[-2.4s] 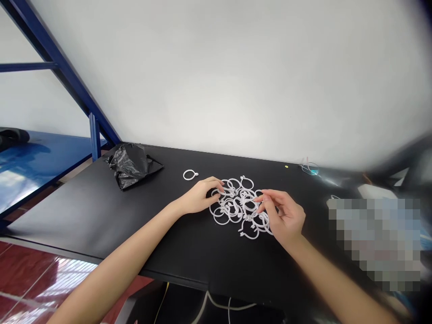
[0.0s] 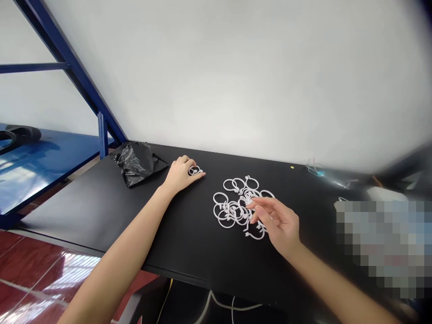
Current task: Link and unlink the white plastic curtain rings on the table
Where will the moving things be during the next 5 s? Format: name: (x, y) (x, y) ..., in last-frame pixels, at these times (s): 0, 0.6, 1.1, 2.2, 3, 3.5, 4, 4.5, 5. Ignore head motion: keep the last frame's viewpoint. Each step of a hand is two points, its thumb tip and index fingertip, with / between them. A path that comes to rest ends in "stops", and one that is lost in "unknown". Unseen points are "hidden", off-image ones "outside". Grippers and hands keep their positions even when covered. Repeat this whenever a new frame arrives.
white plastic curtain ring: (220, 198) (221, 195) (236, 199) (192, 169) (185, 169) stops
white plastic curtain ring: (229, 184) (229, 184) (229, 184) (229, 184) (230, 185) (229, 187) (225, 187) (231, 197) (232, 197)
white plastic curtain ring: (238, 184) (238, 184) (238, 184) (238, 184) (238, 184) (233, 191) (226, 199) (230, 208) (246, 193)
left hand: (204, 173)/(197, 169) (222, 193)/(225, 192) (238, 192)/(241, 193) (201, 165)/(195, 170) (225, 188)/(227, 184) (231, 186)/(226, 192) (225, 174)/(227, 187) (228, 184)/(231, 193) (239, 200)/(236, 195)
right hand: (257, 208)/(251, 203) (254, 209)/(250, 204) (247, 208)/(247, 204) (251, 214)/(249, 206) (253, 212)/(247, 210) (257, 210)/(249, 209) (252, 208)/(247, 202) (242, 221)/(233, 208) (257, 202)/(249, 188)

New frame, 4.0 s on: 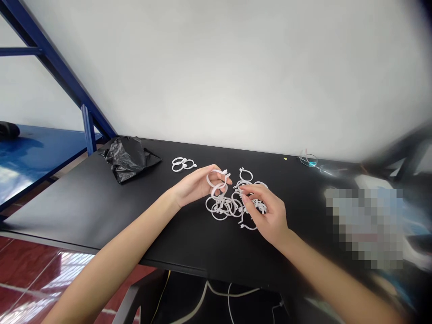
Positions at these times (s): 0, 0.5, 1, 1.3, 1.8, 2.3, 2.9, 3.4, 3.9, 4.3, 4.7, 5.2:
white plastic curtain ring: (217, 178) (222, 188) (224, 188) (224, 189) (228, 192) (224, 187) (196, 179) (177, 173) stops
white plastic curtain ring: (219, 191) (223, 200) (240, 185) (249, 180) hidden hidden hidden hidden hidden hidden hidden hidden
white plastic curtain ring: (246, 176) (246, 176) (246, 176) (246, 176) (246, 176) (246, 176) (246, 176) (263, 175) (243, 191) (233, 199) (232, 200) (227, 195)
left hand: (218, 166)/(220, 179) (221, 176)/(225, 185) (232, 191)/(230, 187) (231, 197)/(226, 188) (234, 204)/(231, 187) (227, 191)/(221, 178) (186, 163)/(190, 163) (229, 190)/(233, 188) (240, 203)/(242, 194) (234, 198)/(225, 205) (226, 202)/(225, 204) (235, 197)/(235, 198)
right hand: (246, 199)/(240, 193) (235, 212)/(227, 199) (250, 193)/(243, 180) (253, 186)/(249, 179) (242, 198)/(238, 191) (246, 194)/(244, 185) (263, 176)/(260, 171) (265, 175)/(262, 171) (243, 200)/(241, 184) (239, 204)/(235, 194) (239, 201)/(231, 191) (240, 206)/(237, 205)

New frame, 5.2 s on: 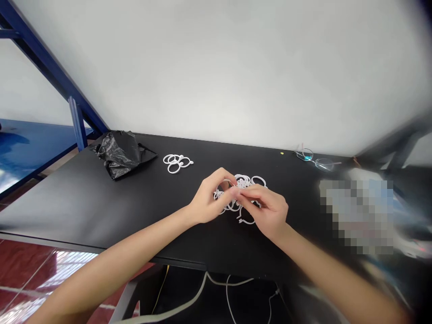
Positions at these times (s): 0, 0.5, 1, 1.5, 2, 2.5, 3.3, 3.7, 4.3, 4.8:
white plastic curtain ring: (226, 187) (231, 208) (233, 202) (188, 162) (184, 167) (184, 167) (184, 167) hidden hidden hidden
white plastic curtain ring: hidden hidden hidden (210, 199) (212, 195) (224, 178) (231, 203) (187, 162) (184, 165) (185, 179)
left hand: (234, 190)/(233, 191) (227, 208)/(229, 212) (227, 197)/(226, 201) (195, 159)/(191, 161) (208, 191)/(210, 190) (221, 178)/(219, 176) (228, 200)/(229, 206) (199, 158)/(191, 162) (190, 158)/(185, 156) (212, 198)/(217, 194)
right hand: (238, 199)/(235, 199) (233, 217)/(225, 216) (238, 209)/(232, 201) (263, 176)/(258, 173) (257, 182)/(251, 178) (252, 184)/(246, 180) (233, 207)/(228, 210) (242, 193)/(245, 178) (245, 191)/(243, 186) (247, 190)/(243, 186)

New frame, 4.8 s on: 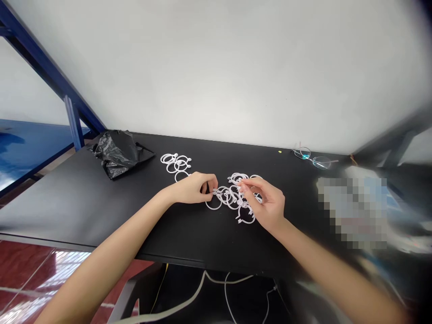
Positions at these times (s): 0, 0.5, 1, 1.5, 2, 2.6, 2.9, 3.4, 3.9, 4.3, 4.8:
white plastic curtain ring: (213, 201) (221, 181) (224, 180) (221, 182) (217, 192) (219, 197) (220, 195) (229, 200) (192, 169) (190, 170) (187, 171)
tangled bunch of white rings: (223, 195) (215, 191) (228, 186) (238, 183) (247, 181) hidden hidden hidden hidden hidden hidden
white plastic curtain ring: hidden (231, 200) (231, 200) (231, 200) (231, 200) (231, 200) (231, 200) (231, 200) (231, 200) (230, 200) (219, 201)
left hand: (210, 197)/(215, 193) (220, 179)/(214, 173) (223, 180)/(218, 177) (224, 177)/(218, 177) (224, 182)/(223, 181) (226, 186)/(225, 185) (233, 184)/(229, 189) (228, 198)/(223, 199) (202, 169)/(197, 170) (206, 168)/(203, 169) (217, 194)/(223, 194)
right hand: (244, 189)/(240, 185) (240, 191)/(235, 185) (230, 200)/(242, 174) (240, 187)/(242, 189) (250, 179)/(251, 177) (236, 200)/(230, 190) (232, 200)/(228, 199) (230, 204)/(227, 201) (252, 177)/(251, 176) (231, 200)/(229, 194) (232, 197)/(229, 193)

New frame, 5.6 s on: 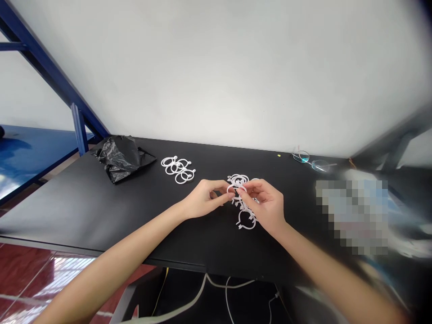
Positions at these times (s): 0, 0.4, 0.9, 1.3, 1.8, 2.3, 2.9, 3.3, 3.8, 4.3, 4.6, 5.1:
white plastic curtain ring: (236, 192) (228, 194) (229, 198) (227, 197) (193, 171) (194, 180) (194, 180) (194, 180) (194, 180) (194, 180) hidden hidden
white plastic curtain ring: hidden hidden hidden hidden (235, 195) (234, 197) (224, 193) (226, 188) (225, 188) (220, 196) (212, 180) (199, 182)
left hand: (234, 195)/(237, 192) (229, 188)/(237, 188) (234, 200)/(227, 193) (228, 194)/(221, 198) (200, 172)/(191, 168) (227, 201)/(233, 198) (228, 201)/(228, 197) (230, 193)/(227, 188) (232, 199)/(232, 183) (235, 211)/(227, 196) (223, 186)/(218, 177) (198, 167)/(197, 163)
right hand: (239, 192)/(242, 189) (236, 198)/(234, 187) (235, 200)/(233, 201) (233, 202)/(233, 197) (243, 190)/(243, 185) (251, 184)/(247, 179) (239, 195)/(235, 197) (238, 196)/(233, 190) (238, 193)/(233, 192) (236, 198)/(232, 198) (241, 191)/(238, 178) (238, 191)/(238, 191)

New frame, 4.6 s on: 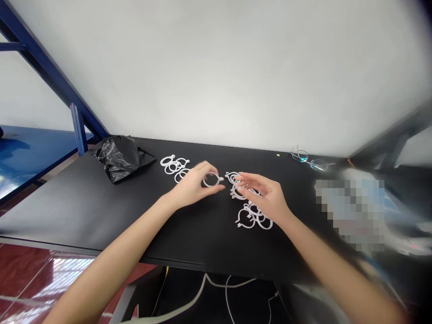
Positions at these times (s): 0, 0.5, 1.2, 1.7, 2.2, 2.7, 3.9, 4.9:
white plastic curtain ring: (211, 179) (197, 181) stops
white plastic curtain ring: hidden (237, 192) (228, 191) (227, 197) (191, 168) hidden (183, 166) (183, 166)
left hand: (222, 186)/(217, 177) (197, 167)/(197, 163) (232, 195)/(232, 194) (227, 193)/(227, 200) (203, 165)/(197, 168) (210, 178)/(209, 174) (235, 198)/(236, 174) (238, 205)/(240, 189)
right hand: (240, 190)/(238, 177) (237, 190)/(237, 191) (233, 198)/(223, 198) (229, 202)/(228, 203) (240, 188)/(241, 190) (244, 189)/(240, 191) (238, 191)/(237, 195) (238, 195)/(237, 195)

